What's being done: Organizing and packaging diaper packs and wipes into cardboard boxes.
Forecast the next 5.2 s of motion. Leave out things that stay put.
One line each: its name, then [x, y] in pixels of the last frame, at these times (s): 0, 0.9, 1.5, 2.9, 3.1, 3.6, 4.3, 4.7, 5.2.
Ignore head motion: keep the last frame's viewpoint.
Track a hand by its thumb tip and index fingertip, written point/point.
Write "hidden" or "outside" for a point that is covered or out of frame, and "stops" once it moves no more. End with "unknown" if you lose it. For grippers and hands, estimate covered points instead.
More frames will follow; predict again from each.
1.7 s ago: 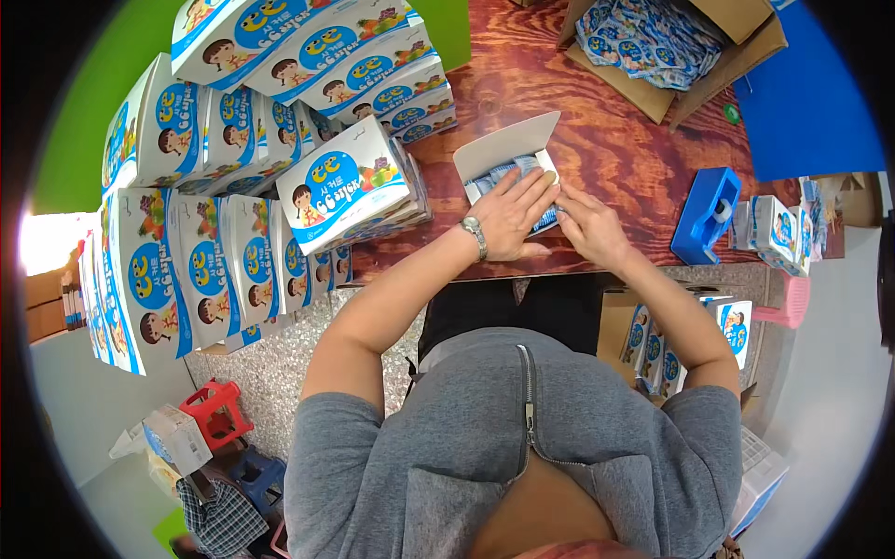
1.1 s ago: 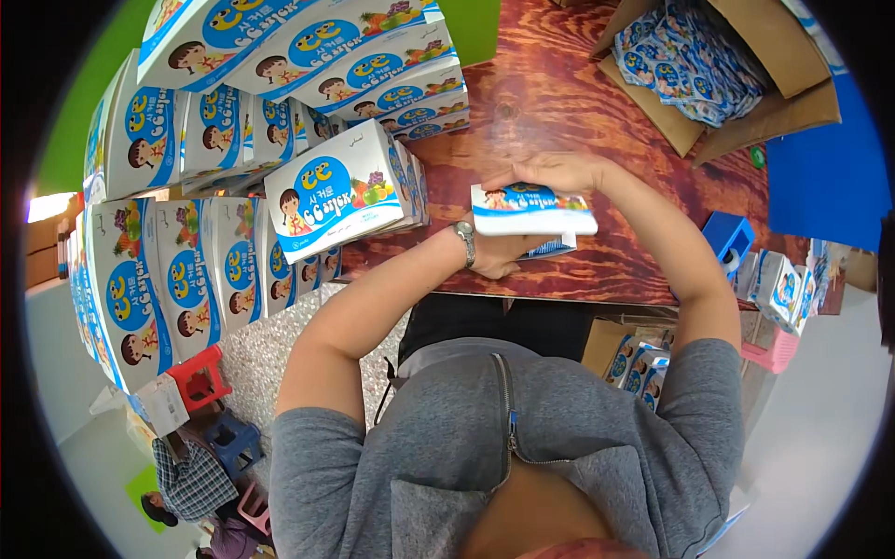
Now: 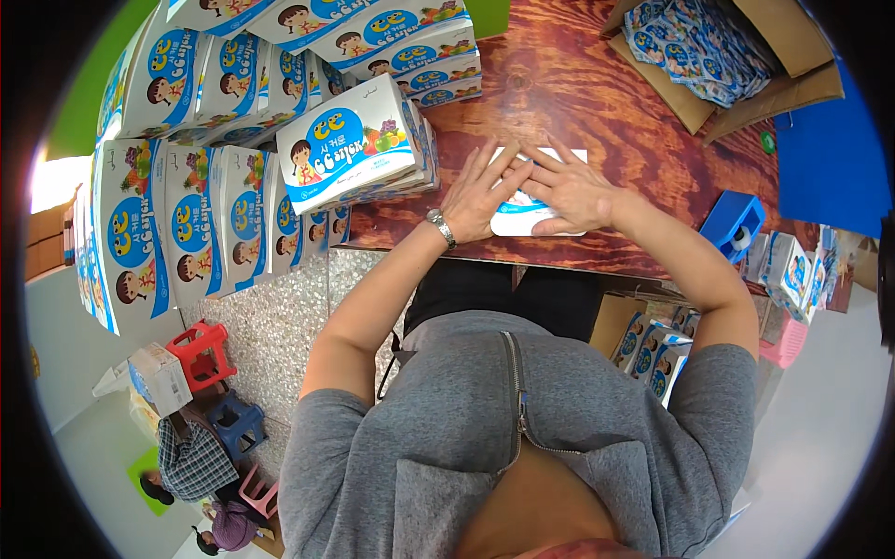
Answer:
white and blue printed product box: [540, 193] [535, 181] [537, 177] [536, 176] [538, 173] [538, 173] [539, 172] [545, 174] [545, 177]
strip of clear tape: hidden hidden hidden hidden [719, 274] [729, 262] [682, 255] [576, 206] [559, 211]
left hand: [517, 215]/[530, 164] [513, 226]/[524, 177] [513, 220]/[529, 178] [520, 211]/[536, 195] [521, 211]/[538, 195] unknown
right hand: [535, 233]/[510, 177] [540, 220]/[528, 186] [562, 217]/[536, 189] [723, 233]/[731, 220] [726, 273]/[722, 271] [731, 260]/[724, 264] [680, 254]/[676, 258] [559, 207]/[559, 208] [546, 213]/[552, 205]

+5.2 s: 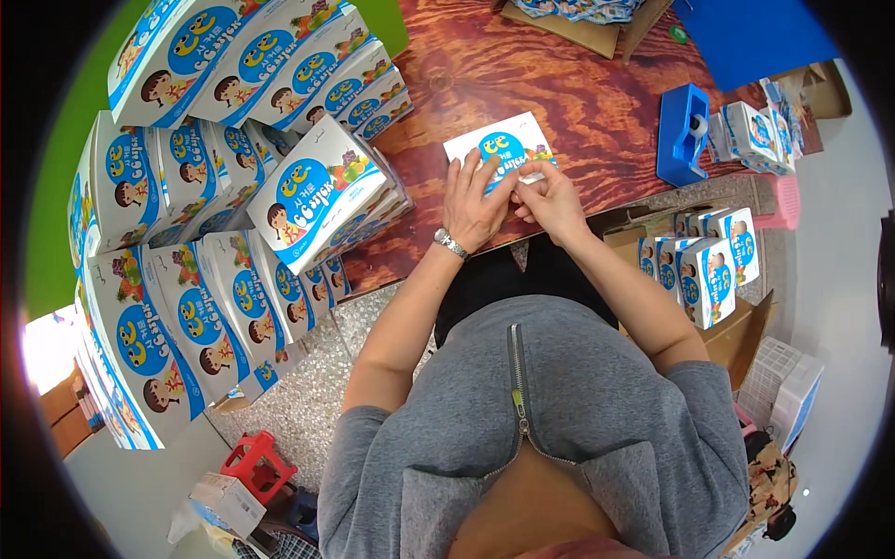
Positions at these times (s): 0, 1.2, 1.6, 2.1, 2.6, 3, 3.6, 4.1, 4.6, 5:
white and blue printed product box: [501, 155] [481, 159] [687, 86] [805, 129] [794, 134] stops
white product box with open lid: hidden hidden hidden hidden hidden hidden hidden hidden [451, 31] [423, 36]
left hand: [503, 195]/[512, 173] [484, 203]/[475, 174] [493, 210]/[492, 183] [492, 213]/[495, 189] [498, 216]/[503, 191] [505, 215]/[507, 191] [512, 211]/[513, 193] [511, 209]/[511, 189] [519, 209]/[519, 189] [513, 218]/[515, 197]
right hand: [516, 186]/[519, 177] [506, 191]/[449, 142] [676, 125]/[686, 55] [786, 126]/[812, 121] [793, 106]/[806, 104] unknown

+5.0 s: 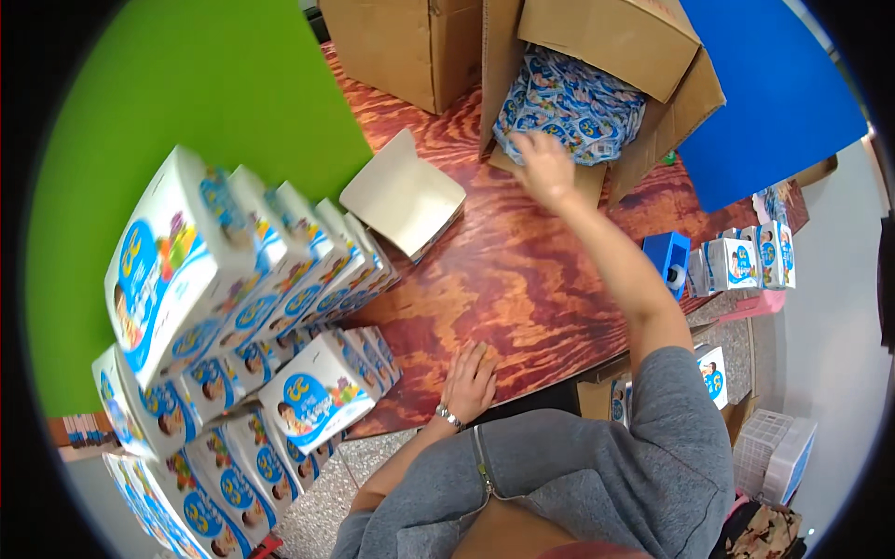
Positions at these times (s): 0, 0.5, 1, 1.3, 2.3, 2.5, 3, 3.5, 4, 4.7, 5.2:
bunch of blue sachets: hidden hidden [527, 222] [488, 303] [471, 367] [465, 370] [446, 371] [439, 369] [471, 349] [473, 353] [485, 362]
left hand: [493, 377]/[495, 360] [493, 384]/[494, 368] [493, 376]/[496, 360] [496, 352]/[495, 331] [478, 381]/[462, 352] [469, 377]/[441, 342] [430, 372]/[421, 361] [423, 376]/[415, 366] [465, 353]/[457, 331] [480, 360]/[450, 330] [484, 370]/[474, 353]
right hand: [518, 165]/[511, 143] [572, 122]/[554, 107] [548, 201]/[540, 194] [543, 283]/[517, 270] [479, 331]/[461, 312] [477, 307]/[473, 286] [469, 321]/[459, 298] [489, 343]/[462, 319] [490, 350]/[468, 341] [503, 328]/[487, 306] [570, 213]/[585, 199]

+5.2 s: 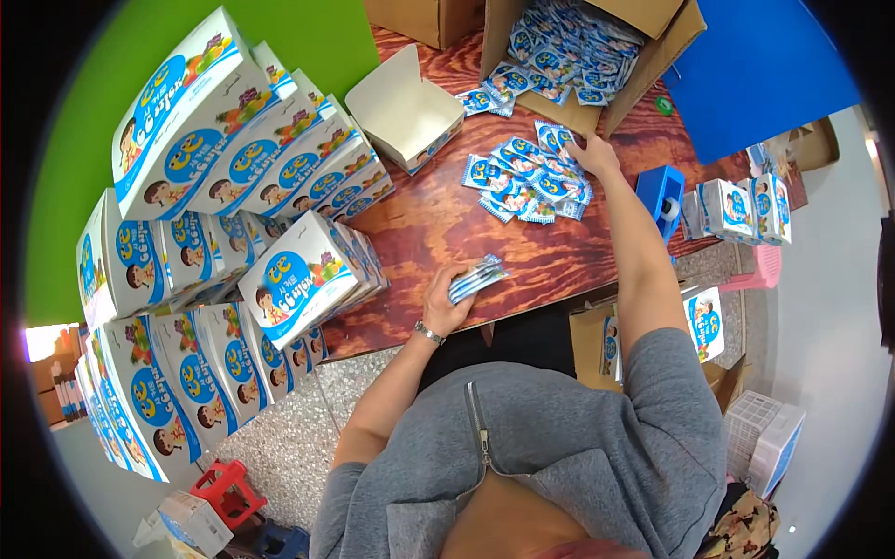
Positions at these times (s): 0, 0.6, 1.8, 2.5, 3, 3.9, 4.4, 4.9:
right hand: [567, 146]/[582, 137] [558, 142]/[568, 136] [534, 156]/[534, 134] [470, 254]/[445, 224] [472, 260]/[458, 230] [524, 152]/[531, 133] [545, 151]/[542, 142] [560, 169]/[532, 140]

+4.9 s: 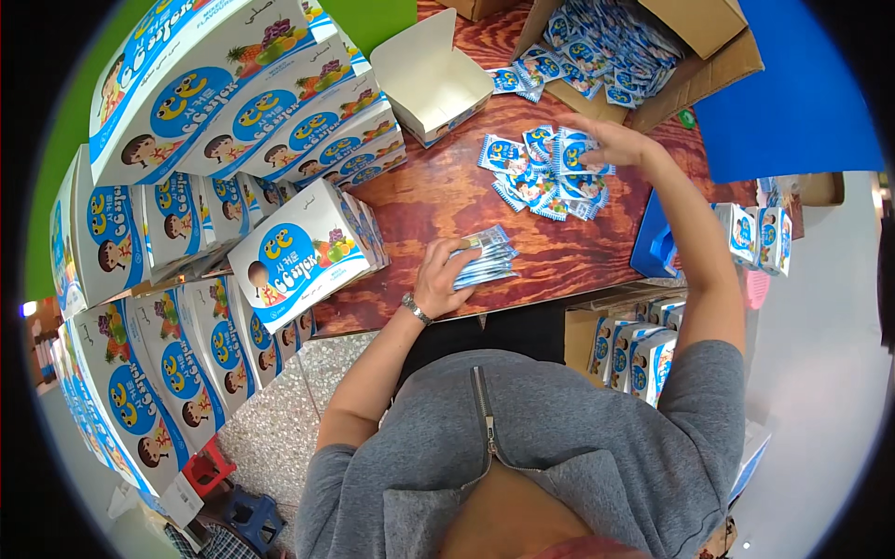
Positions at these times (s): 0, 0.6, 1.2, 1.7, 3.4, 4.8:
bunch of blue sachets: [484, 257] [483, 258] [484, 259] [486, 258] [422, 98] [434, 102]
left hand: [473, 282]/[476, 252] [473, 283]/[478, 253] [474, 281]/[479, 251] [479, 277]/[484, 248] [483, 227]/[484, 202] [517, 273]/[528, 245]
right hand: [579, 165]/[555, 131] [568, 170]/[547, 139] [538, 142]/[558, 131] [515, 135]/[529, 96] [424, 113]/[440, 65] [490, 155]/[506, 137]

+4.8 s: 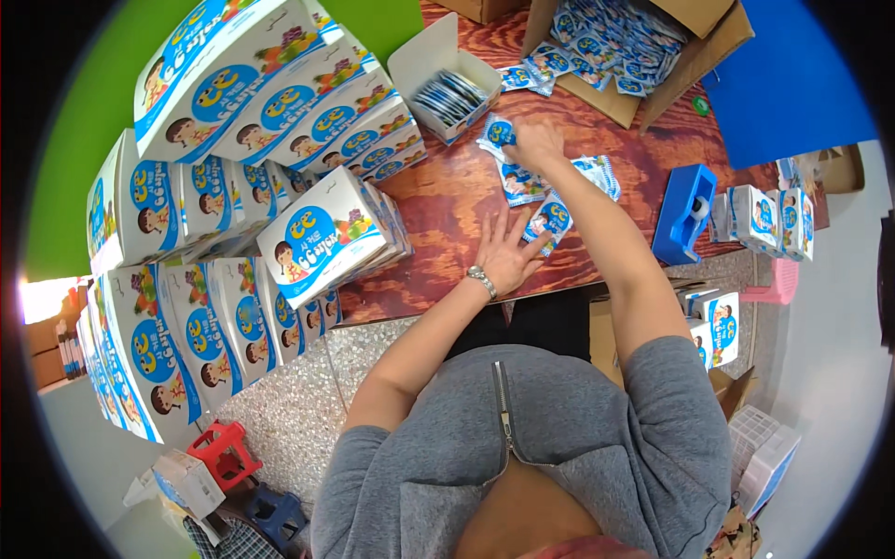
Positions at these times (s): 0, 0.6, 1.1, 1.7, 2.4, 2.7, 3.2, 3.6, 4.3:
bunch of blue sachets: [550, 222] [546, 233] [519, 230] [520, 237] [529, 249] [528, 254] [531, 255] [532, 253] [538, 245]
left hand: [538, 263]/[548, 235] [539, 244]/[540, 234] [513, 216]/[510, 196] [518, 249]/[509, 211] [523, 261]/[525, 240] [516, 268]/[522, 245] [515, 266]/[523, 247] [518, 264]/[526, 247] [523, 256]/[531, 238]
right hand: [506, 148]/[522, 131] [507, 190]/[518, 151] [556, 236]/[527, 218] [544, 242]/[528, 207] [537, 175]/[537, 156] [520, 211]/[515, 178] [591, 197]/[576, 166] [593, 188]/[584, 158] [571, 207]/[584, 173]

